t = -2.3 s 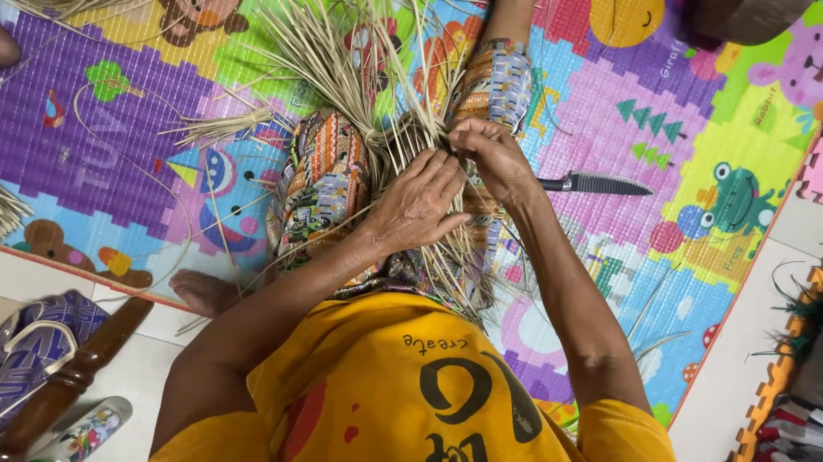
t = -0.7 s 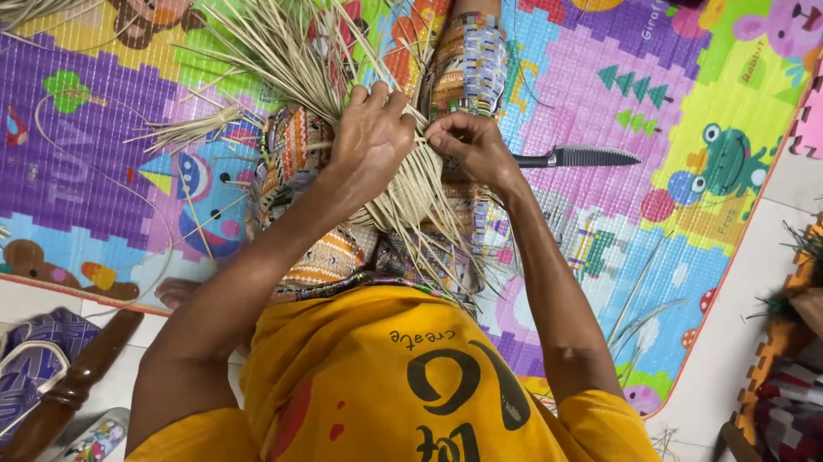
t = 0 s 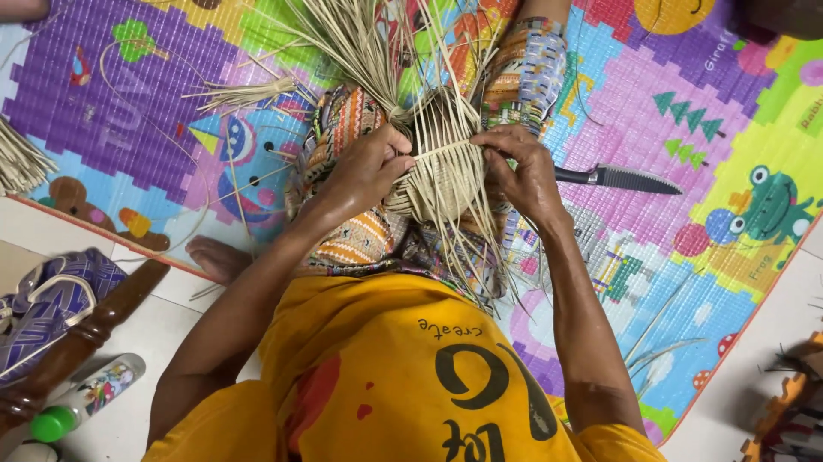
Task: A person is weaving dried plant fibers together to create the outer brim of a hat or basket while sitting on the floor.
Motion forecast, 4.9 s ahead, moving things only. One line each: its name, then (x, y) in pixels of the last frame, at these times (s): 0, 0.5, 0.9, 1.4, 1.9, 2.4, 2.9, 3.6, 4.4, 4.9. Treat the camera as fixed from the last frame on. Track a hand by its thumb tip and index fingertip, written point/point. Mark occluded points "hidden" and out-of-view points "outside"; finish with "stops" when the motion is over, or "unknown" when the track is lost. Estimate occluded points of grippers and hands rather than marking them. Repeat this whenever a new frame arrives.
partly woven straw basket: (440, 167) (433, 165) (427, 171) (436, 163) (431, 160) (441, 158) (434, 152) (449, 190) (443, 168) (439, 173)
left hand: (406, 164)/(406, 155) (401, 161)/(409, 148) (402, 160)/(413, 145) (402, 156)/(416, 151) (393, 154)/(397, 151) (252, 87)/(250, 107) (290, 184)/(294, 186) (317, 172)/(313, 164) (422, 151)/(418, 122) (423, 163)/(420, 135)
right hand: (488, 151)/(475, 135) (441, 169)/(427, 152) (422, 149)/(416, 134) (426, 205)/(411, 204) (412, 144)/(416, 151) (428, 142)/(431, 154) (408, 144)/(414, 146) (422, 173)/(418, 169) (462, 204)/(492, 126) (423, 161)/(425, 129)

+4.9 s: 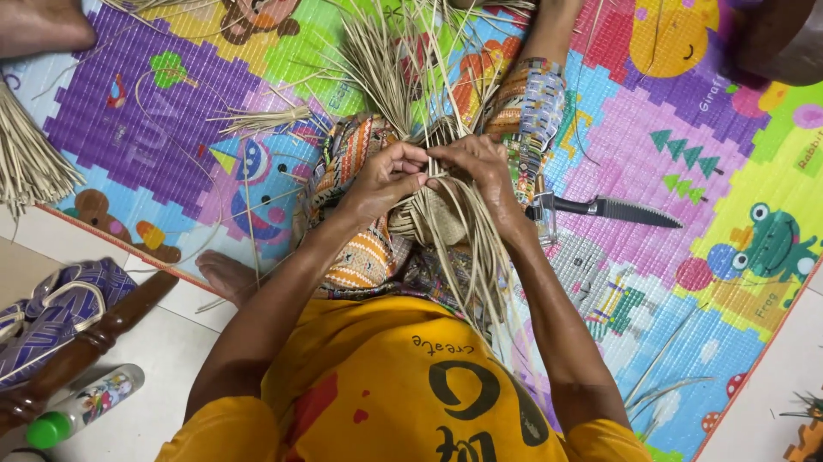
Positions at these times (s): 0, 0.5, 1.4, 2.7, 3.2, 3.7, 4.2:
left hand: (428, 180)/(427, 155) (422, 184)/(412, 157) (438, 172)/(437, 161) (437, 169)/(438, 149) (442, 170)/(439, 160) (447, 163)/(442, 155) (443, 172)/(435, 141)
right hand: (429, 178)/(431, 149) (431, 197)/(430, 185) (452, 180)/(452, 183) (440, 154)/(450, 150) (469, 178)/(464, 178) (469, 184)/(464, 173) (466, 144)/(466, 138)

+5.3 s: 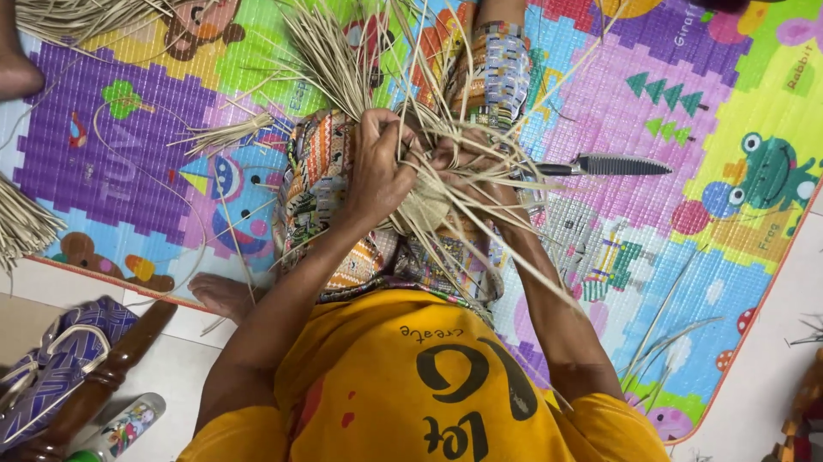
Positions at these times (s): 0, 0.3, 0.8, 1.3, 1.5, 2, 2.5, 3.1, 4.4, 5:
left hand: (412, 152)/(409, 147) (418, 157)/(410, 147) (423, 154)/(414, 147) (425, 157)/(419, 148) (425, 158)/(417, 145) (423, 167)/(419, 146) (419, 165)/(441, 130) (431, 161)/(422, 152) (444, 158)/(432, 155) (437, 159)/(429, 148)
right hand: (433, 176)/(431, 169) (423, 139)/(431, 129) (451, 144)/(441, 138) (444, 167)/(445, 155) (451, 156)/(446, 141) (465, 160)/(474, 138) (449, 170)/(449, 154) (468, 171)/(459, 156) (461, 179)/(466, 170) (467, 132)/(460, 121)

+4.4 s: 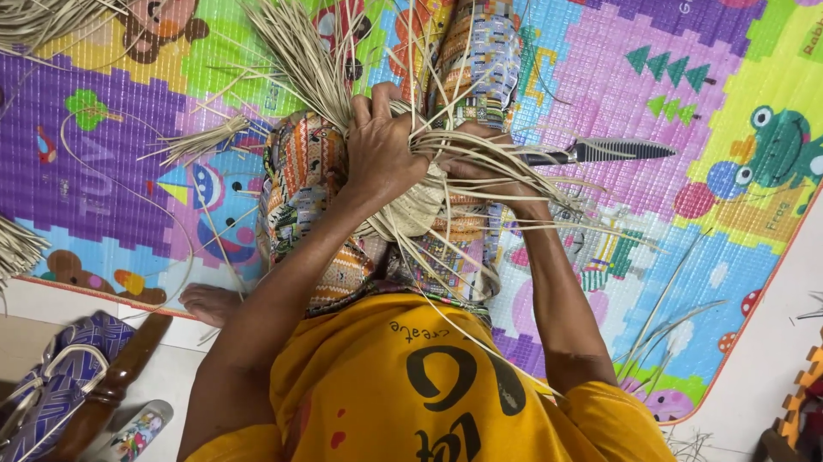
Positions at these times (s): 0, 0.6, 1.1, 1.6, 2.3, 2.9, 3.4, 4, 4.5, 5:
partly woven straw basket: (408, 182) (407, 180) (407, 177) (403, 180) (401, 177) (396, 174) (387, 178) (386, 180) (403, 175) (389, 201)
left hand: (426, 145)/(413, 142) (418, 146)/(409, 136) (418, 147)/(417, 136) (413, 145)/(414, 130) (424, 144)/(419, 125) (426, 132)/(426, 96) (409, 136)/(421, 123) (420, 110)/(413, 123) outside/(310, 5) (430, 167)/(436, 136)
right hand: (444, 168)/(448, 158) (446, 117)/(438, 106) (451, 124)/(441, 119) (448, 175)/(461, 166) (447, 135)/(455, 112) (505, 98)/(480, 97) (641, 127)/(575, 62) (405, 230)/(403, 217) (523, 377)/(510, 370) (471, 219)/(474, 208)

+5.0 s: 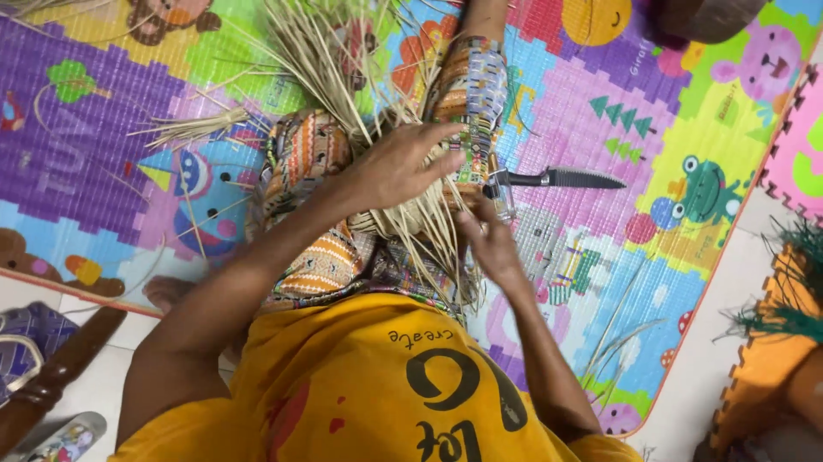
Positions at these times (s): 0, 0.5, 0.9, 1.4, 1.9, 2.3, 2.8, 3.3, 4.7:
left hand: (454, 152)/(455, 131) (456, 220)/(449, 161) (446, 229)/(444, 195) (452, 218)/(448, 193) (457, 197)/(441, 177) (451, 172)/(438, 155) (444, 139)/(446, 108) (430, 161)/(462, 131) (462, 169)/(449, 167)
right hand: (467, 217)/(469, 210) (482, 188)/(471, 186) (443, 148)/(440, 141) (438, 141)/(437, 137) (434, 145)/(438, 146) (441, 137)/(442, 136) (452, 129)/(441, 132) (460, 126)/(458, 132) (436, 85)/(443, 102)

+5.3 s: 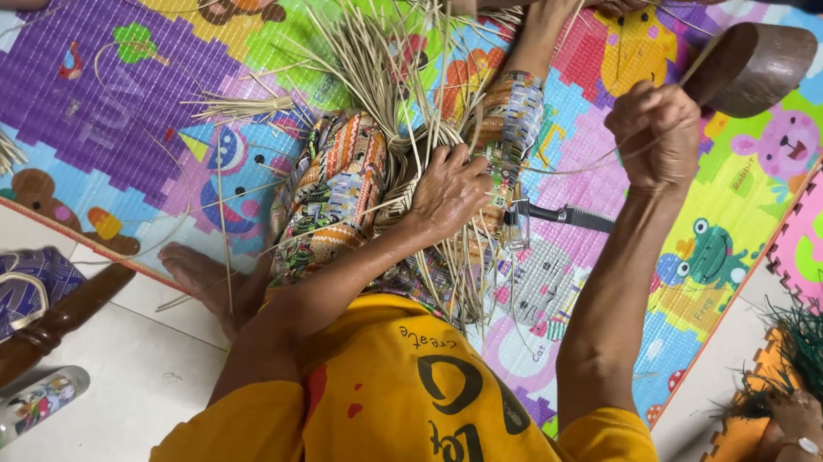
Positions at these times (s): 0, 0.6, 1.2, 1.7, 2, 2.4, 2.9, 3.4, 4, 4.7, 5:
left hand: (487, 192)/(482, 189) (369, 194)/(369, 187) (477, 203)/(503, 190) (466, 152)/(464, 149) (459, 136)/(460, 138) (402, 173)/(397, 176) (402, 173)/(405, 173) (346, 118)/(338, 124) (260, 198)/(257, 196) (313, 157)/(312, 162) (403, 162)/(399, 160)
right hand: (650, 114)/(644, 116) (492, 169)/(490, 161) (475, 150)/(475, 143) (475, 158)/(476, 157) (470, 168)/(475, 164) (456, 162)/(466, 161) (445, 156)/(452, 153) (424, 162)/(425, 172) (429, 163)/(432, 166) (428, 163)/(438, 144) (476, 184)/(498, 147)

